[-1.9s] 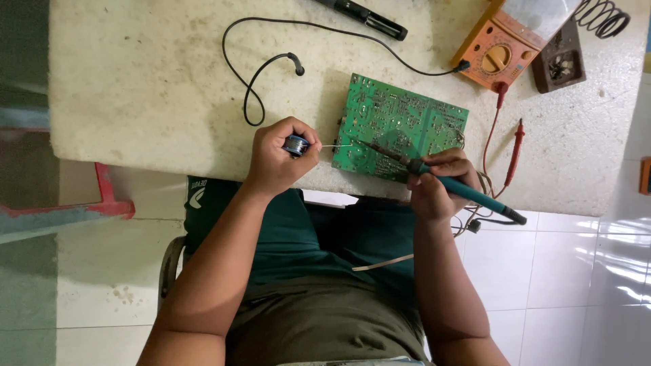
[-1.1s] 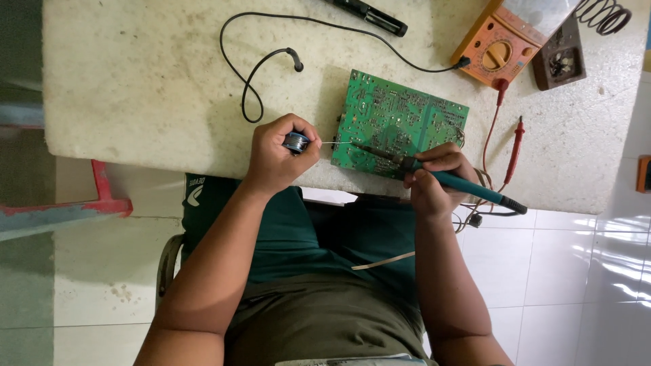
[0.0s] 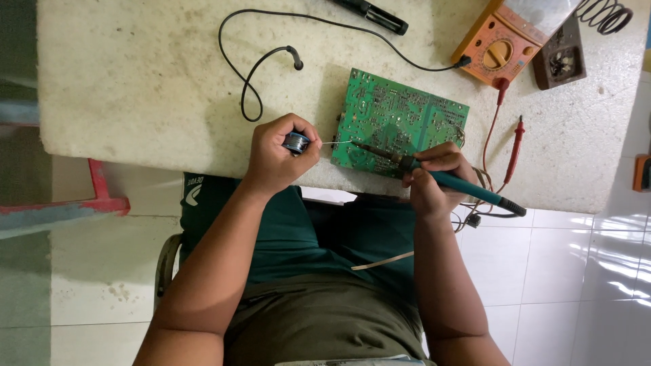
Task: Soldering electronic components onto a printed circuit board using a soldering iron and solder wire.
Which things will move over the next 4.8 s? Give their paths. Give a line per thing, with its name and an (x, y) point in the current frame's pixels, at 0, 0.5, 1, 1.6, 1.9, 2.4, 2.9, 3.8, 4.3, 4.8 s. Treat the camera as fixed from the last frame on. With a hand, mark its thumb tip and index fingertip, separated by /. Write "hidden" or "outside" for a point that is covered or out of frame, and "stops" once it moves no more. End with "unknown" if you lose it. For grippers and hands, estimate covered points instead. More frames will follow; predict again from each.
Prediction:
right hand: (413, 167)/(426, 170) (415, 167)/(427, 171) (426, 159)/(438, 162) (413, 174)/(428, 181) (413, 173)/(427, 179) (413, 172)/(426, 177) (414, 170)/(427, 177) (416, 169)/(430, 178) (415, 161)/(427, 171) (405, 166)/(418, 173)

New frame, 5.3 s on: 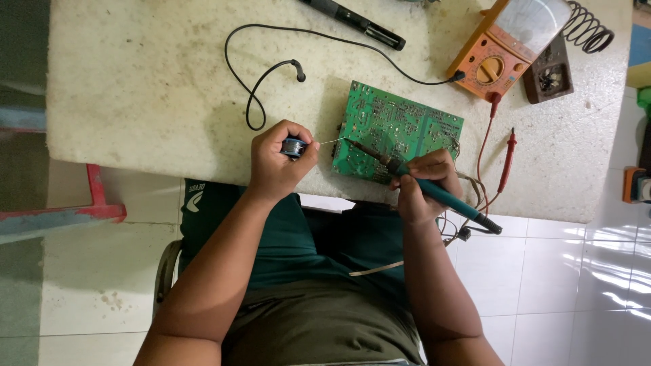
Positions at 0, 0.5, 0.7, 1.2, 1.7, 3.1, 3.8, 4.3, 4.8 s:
teal soldering iron: (419, 183) (419, 183) (420, 184) (419, 183) (419, 183) (433, 147) stops
small spool of solder wire: (292, 147) (292, 148) (292, 148) (293, 147) (293, 147) (296, 127) (299, 132) stops
left hand: (317, 143)/(309, 146) (317, 142)/(307, 145) (317, 143)/(308, 146) (316, 143)/(308, 145) (317, 143)/(308, 146) (319, 134)/(313, 131) stops
right hand: (403, 171)/(413, 178) (402, 173)/(413, 179) (403, 175)/(413, 179) (402, 174)/(414, 178) (401, 173)/(411, 179) (431, 152)/(438, 148) (428, 154)/(435, 150) (426, 153)/(432, 151) (424, 152)/(430, 151)

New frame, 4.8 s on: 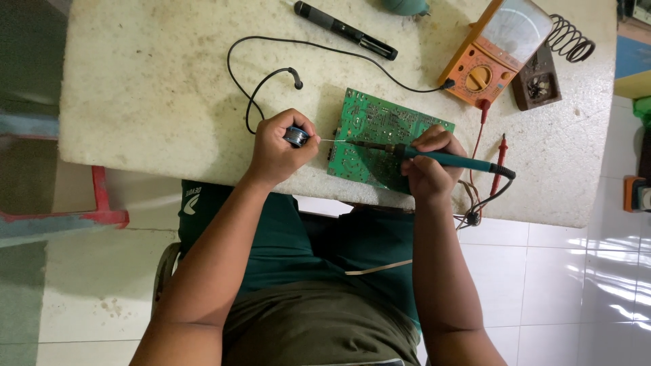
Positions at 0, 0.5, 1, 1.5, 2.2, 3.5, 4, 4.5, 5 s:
teal soldering iron: (422, 155) (422, 155) (422, 154) (422, 155) (422, 156) (433, 148) (442, 139) (430, 138) (432, 137)
small spool of solder wire: (295, 136) (296, 136) (296, 135) (295, 135) (295, 136) (294, 126) (307, 115) stops
left hand: (316, 140)/(309, 139) (316, 140)/(309, 139) (315, 141)/(309, 139) (316, 141)/(309, 139) (315, 141)/(309, 139) (317, 129)/(308, 129) (332, 116)/(323, 114) stops
right hand: (416, 156)/(422, 155) (416, 156)/(423, 154) (416, 155)/(423, 153) (414, 155)/(421, 154) (413, 157)/(421, 156) (438, 154)/(443, 148) (454, 151)/(452, 138) (427, 136)/(433, 136) (429, 137)/(434, 135)

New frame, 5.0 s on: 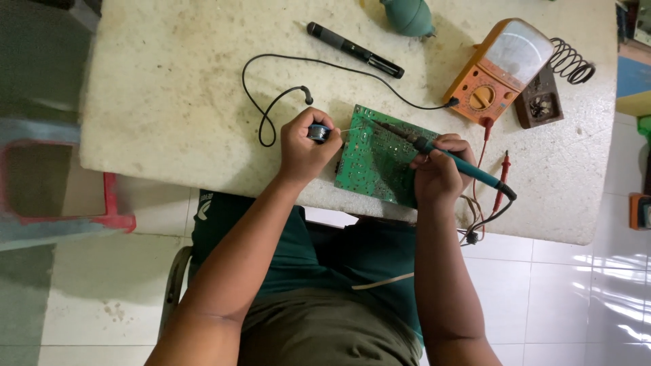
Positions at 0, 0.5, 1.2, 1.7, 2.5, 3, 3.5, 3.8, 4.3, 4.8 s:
right hand: (434, 153)/(439, 151) (436, 155)/(441, 152) (436, 159)/(441, 157) (436, 158)/(442, 156) (431, 156)/(437, 156) (424, 153)/(431, 154) stops

